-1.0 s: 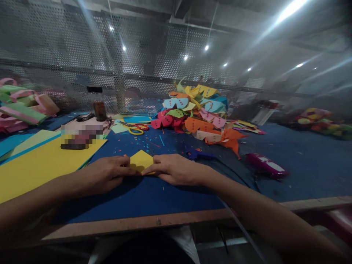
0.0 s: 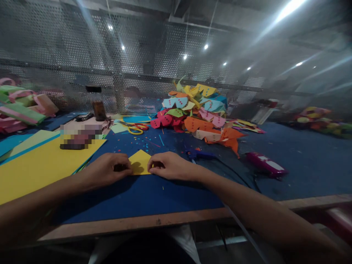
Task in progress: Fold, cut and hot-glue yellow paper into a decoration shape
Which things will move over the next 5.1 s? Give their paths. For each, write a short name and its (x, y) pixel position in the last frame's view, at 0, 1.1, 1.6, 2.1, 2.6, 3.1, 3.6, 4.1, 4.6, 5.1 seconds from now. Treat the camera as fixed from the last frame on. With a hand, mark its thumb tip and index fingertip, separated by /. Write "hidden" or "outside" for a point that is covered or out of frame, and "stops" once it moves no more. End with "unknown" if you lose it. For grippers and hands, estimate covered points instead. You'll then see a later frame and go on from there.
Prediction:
left hand: (131, 170)/(129, 175) (125, 172)/(124, 173) (119, 173)/(119, 175) (111, 173)/(109, 176) (101, 174)/(103, 176) (101, 174)/(102, 176) (99, 172)/(101, 176) (98, 173)/(100, 177) (98, 174)/(100, 177) (128, 173)/(126, 177)
right hand: (154, 170)/(149, 172) (164, 170)/(155, 173) (166, 170)/(159, 172) (170, 169)/(163, 172) (172, 171)/(167, 172) (177, 171)/(171, 172) (181, 171)/(174, 172) (184, 169)/(175, 171) (155, 175)/(154, 173) (155, 173)/(156, 175)

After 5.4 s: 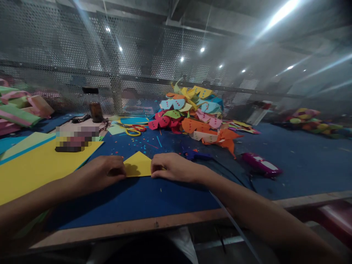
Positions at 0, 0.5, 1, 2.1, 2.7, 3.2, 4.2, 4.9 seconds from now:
left hand: (125, 173)/(121, 179) (126, 175)/(120, 180) (126, 174)/(122, 178) (127, 172)/(132, 178) (124, 172)/(138, 179) (124, 173)/(134, 182) (121, 174)/(134, 181) (123, 175)/(123, 180)
right hand: (152, 177)/(154, 176) (152, 178)/(154, 177) (152, 175)/(154, 175) (152, 175)/(153, 174) (152, 174)/(144, 175) (152, 174)/(145, 177) (153, 173)/(147, 178) (154, 173)/(150, 177)

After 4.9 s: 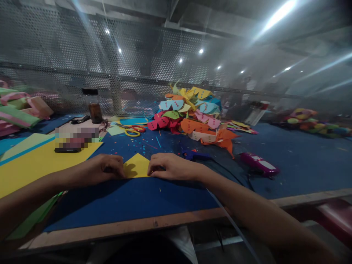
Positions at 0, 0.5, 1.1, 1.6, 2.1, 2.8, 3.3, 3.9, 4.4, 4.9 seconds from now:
left hand: (122, 175)/(122, 181) (117, 176)/(119, 181) (103, 176)/(109, 179) (111, 174)/(112, 178) (126, 174)/(130, 180) (124, 174)/(133, 180) stops
right hand: (153, 174)/(149, 177) (153, 174)/(149, 178) (152, 175)/(149, 178) (153, 174)/(149, 178) (155, 173)/(149, 177) (157, 172)/(150, 176) (159, 174)/(156, 175) (162, 173)/(160, 176) (166, 173)/(163, 175) (170, 173)/(166, 175)

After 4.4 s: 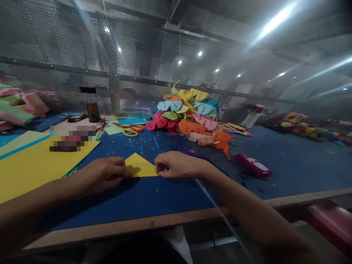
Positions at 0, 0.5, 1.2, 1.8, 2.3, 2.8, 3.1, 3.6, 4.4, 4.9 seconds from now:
left hand: (122, 173)/(130, 180) (121, 174)/(130, 180) (121, 174)/(130, 179) (121, 174)/(129, 179) (121, 174)/(132, 178) (119, 175)/(130, 180) (121, 174)/(128, 179) (122, 172)/(125, 179) (123, 174)/(123, 180) (123, 174)/(120, 179)
right hand: (163, 173)/(160, 175) (167, 173)/(163, 175) (170, 172)/(167, 175) (175, 171)/(173, 175) (178, 170)/(176, 174) (158, 171)/(158, 173) (148, 176)/(149, 176) stops

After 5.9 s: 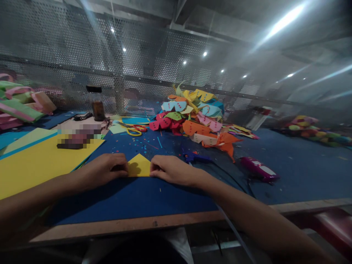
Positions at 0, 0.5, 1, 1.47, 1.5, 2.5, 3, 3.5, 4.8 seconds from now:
left hand: (127, 172)/(124, 175) (124, 171)/(125, 178) (124, 173)/(125, 180) (122, 172)/(128, 179) (123, 173)/(128, 179) (122, 174)/(137, 179) (126, 174)/(137, 180) (126, 173)/(134, 180) (129, 171)/(132, 175)
right hand: (151, 174)/(152, 174) (152, 174)/(150, 176) (153, 174)/(150, 177) (153, 174)/(145, 176) (153, 174)/(145, 175) (151, 178)/(141, 178) (151, 177)/(142, 177) (151, 176)/(144, 177) (149, 174)/(147, 174)

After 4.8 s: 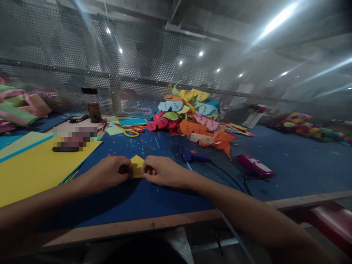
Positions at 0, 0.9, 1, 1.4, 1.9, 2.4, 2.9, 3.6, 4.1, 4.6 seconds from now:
left hand: (127, 172)/(129, 176) (120, 176)/(123, 178) (119, 176)/(122, 178) (113, 176)/(116, 178) (108, 177)/(112, 179) (105, 177)/(109, 180) (100, 175)/(106, 180) (98, 175)/(104, 181) (96, 175)/(103, 180) (96, 173)/(103, 180)
right hand: (147, 175)/(145, 175) (156, 174)/(152, 175) (157, 174)/(153, 176) (160, 173)/(157, 175) (164, 173)/(161, 174) (169, 173)/(166, 174) (174, 173)/(171, 175) (179, 171)/(176, 175) (180, 171)/(176, 173) (148, 176)/(148, 175)

